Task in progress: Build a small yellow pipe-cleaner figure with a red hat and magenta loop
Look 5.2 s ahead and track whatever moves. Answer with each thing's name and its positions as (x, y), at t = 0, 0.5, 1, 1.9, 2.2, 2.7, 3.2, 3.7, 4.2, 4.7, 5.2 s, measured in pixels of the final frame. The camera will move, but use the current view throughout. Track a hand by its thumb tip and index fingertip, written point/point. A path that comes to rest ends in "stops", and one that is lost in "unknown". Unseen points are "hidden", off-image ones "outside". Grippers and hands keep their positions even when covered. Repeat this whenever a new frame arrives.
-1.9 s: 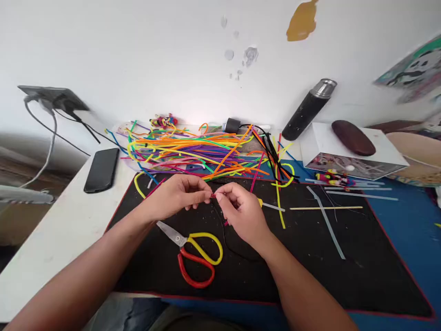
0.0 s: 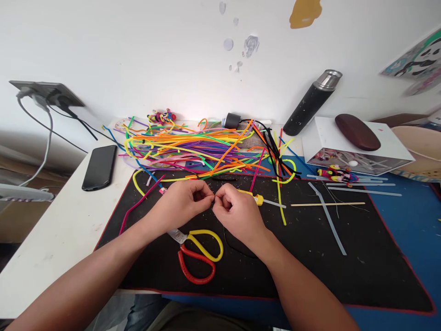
left hand: (216, 199)/(210, 204) (218, 188)/(207, 195) (220, 194)/(213, 198) (219, 187)/(212, 197) (218, 190)/(211, 199) (216, 195)/(210, 200) (217, 191)/(209, 196) (218, 187)/(209, 198) (218, 194)/(210, 200) (217, 194)/(208, 197) (216, 194)/(207, 198)
right hand: (218, 200)/(219, 204) (218, 189)/(218, 194) (217, 194)/(219, 198) (217, 191)/(220, 197) (217, 192)/(220, 197) (215, 192)/(217, 199) (218, 187)/(219, 194) (217, 190)/(219, 197) (216, 192)/(218, 198) (217, 190)/(218, 196) (214, 197)/(215, 195)

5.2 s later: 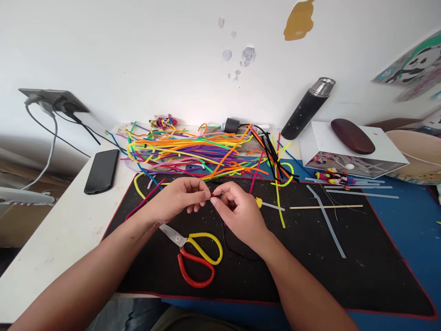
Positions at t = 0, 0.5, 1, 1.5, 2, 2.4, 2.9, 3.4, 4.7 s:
small magenta pipe-cleaner loop: (212, 196) (211, 196) (210, 197) (209, 199) (209, 199) (213, 197) (213, 196) (209, 200) (205, 208)
left hand: (215, 197)/(207, 201) (213, 201)/(207, 202) (210, 202)/(205, 202) (209, 204)/(205, 203) (211, 202)/(204, 203) (215, 195)/(208, 202) (215, 198)/(210, 199) (212, 201)/(206, 201) (208, 207)/(203, 209)
right hand: (213, 199)/(214, 198) (212, 200)/(213, 199) (212, 201)/(213, 201) (211, 202)/(212, 202) (209, 201)/(210, 203) (213, 196)/(216, 202) (212, 196)/(216, 202) (209, 196)/(211, 204) (204, 204)/(208, 212)

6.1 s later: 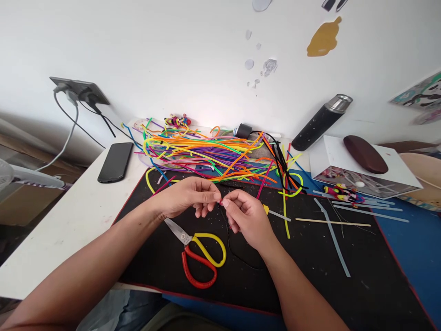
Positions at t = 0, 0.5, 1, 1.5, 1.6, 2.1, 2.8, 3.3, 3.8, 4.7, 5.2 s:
left hand: (226, 198)/(217, 203) (230, 202)/(219, 204) (229, 203)/(220, 203) (230, 200)/(220, 203) (229, 200)/(220, 203) (225, 202)/(218, 203) (227, 203)/(219, 205) (219, 205)/(216, 204) (218, 205)/(217, 205) (225, 204)/(220, 205) (228, 201)/(221, 202)

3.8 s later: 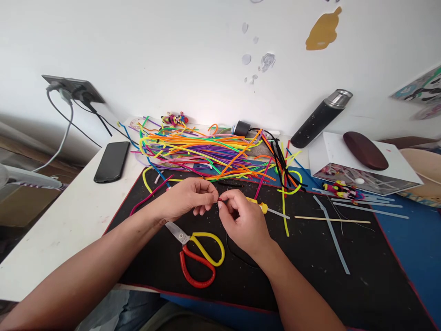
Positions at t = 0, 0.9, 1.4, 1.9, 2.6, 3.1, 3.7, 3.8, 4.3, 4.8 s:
left hand: (215, 204)/(214, 204) (223, 203)/(217, 204) stops

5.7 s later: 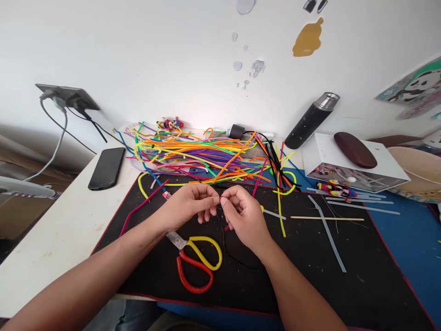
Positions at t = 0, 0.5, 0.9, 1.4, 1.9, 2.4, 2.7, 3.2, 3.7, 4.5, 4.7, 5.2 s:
small magenta pipe-cleaner loop: (220, 199) (220, 201) (219, 201) hidden hidden hidden hidden hidden hidden (214, 179) (220, 176) (224, 185)
left hand: (227, 201)/(218, 207) (231, 207)/(219, 212) (223, 204)/(216, 210) (217, 192)/(210, 197) (220, 203)/(219, 207) (231, 212)/(233, 216) (234, 213)/(234, 217) (215, 204)/(217, 206) (233, 214)/(231, 218) (218, 180)/(209, 181) (225, 177)/(216, 177) (228, 185)/(221, 184)
right hand: (221, 198)/(223, 203) (220, 198)/(222, 203) (218, 201)/(221, 206) (236, 185)/(237, 191) (248, 180)/(245, 188) (247, 182)/(244, 190) (246, 183)/(243, 191) (244, 183)/(242, 191) (242, 183)/(241, 191) (235, 186)/(234, 195) (235, 184)/(235, 194) (231, 186)/(230, 195)

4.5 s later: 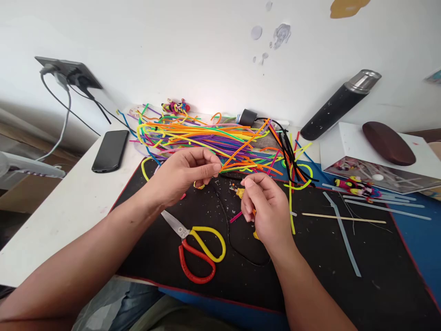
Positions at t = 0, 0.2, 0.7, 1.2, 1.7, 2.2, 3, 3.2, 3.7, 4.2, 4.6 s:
small magenta pipe-cleaner loop: (221, 167) (228, 165) (233, 175) (236, 182) (234, 183) (233, 184) (220, 166) (192, 135) (181, 122) (177, 114) (179, 114)
left hand: (226, 170)/(216, 170) (235, 166)/(224, 166) (237, 175)/(229, 174) (243, 184)/(233, 184) (239, 184)/(230, 187) (236, 187)/(229, 188) (226, 171)/(217, 173) (196, 133)/(189, 140) (183, 127)/(179, 127) (175, 119)/(175, 121) (176, 118)/(176, 122)
right hand: (245, 177)/(243, 187) (246, 175)/(244, 186) (241, 177)/(238, 187) (237, 182)/(238, 190) (236, 184)/(235, 192) (234, 185)/(234, 194) (241, 179)/(238, 189) (257, 171)/(254, 181) (263, 170)/(259, 179) (255, 173)/(251, 181) (255, 173)/(250, 180)

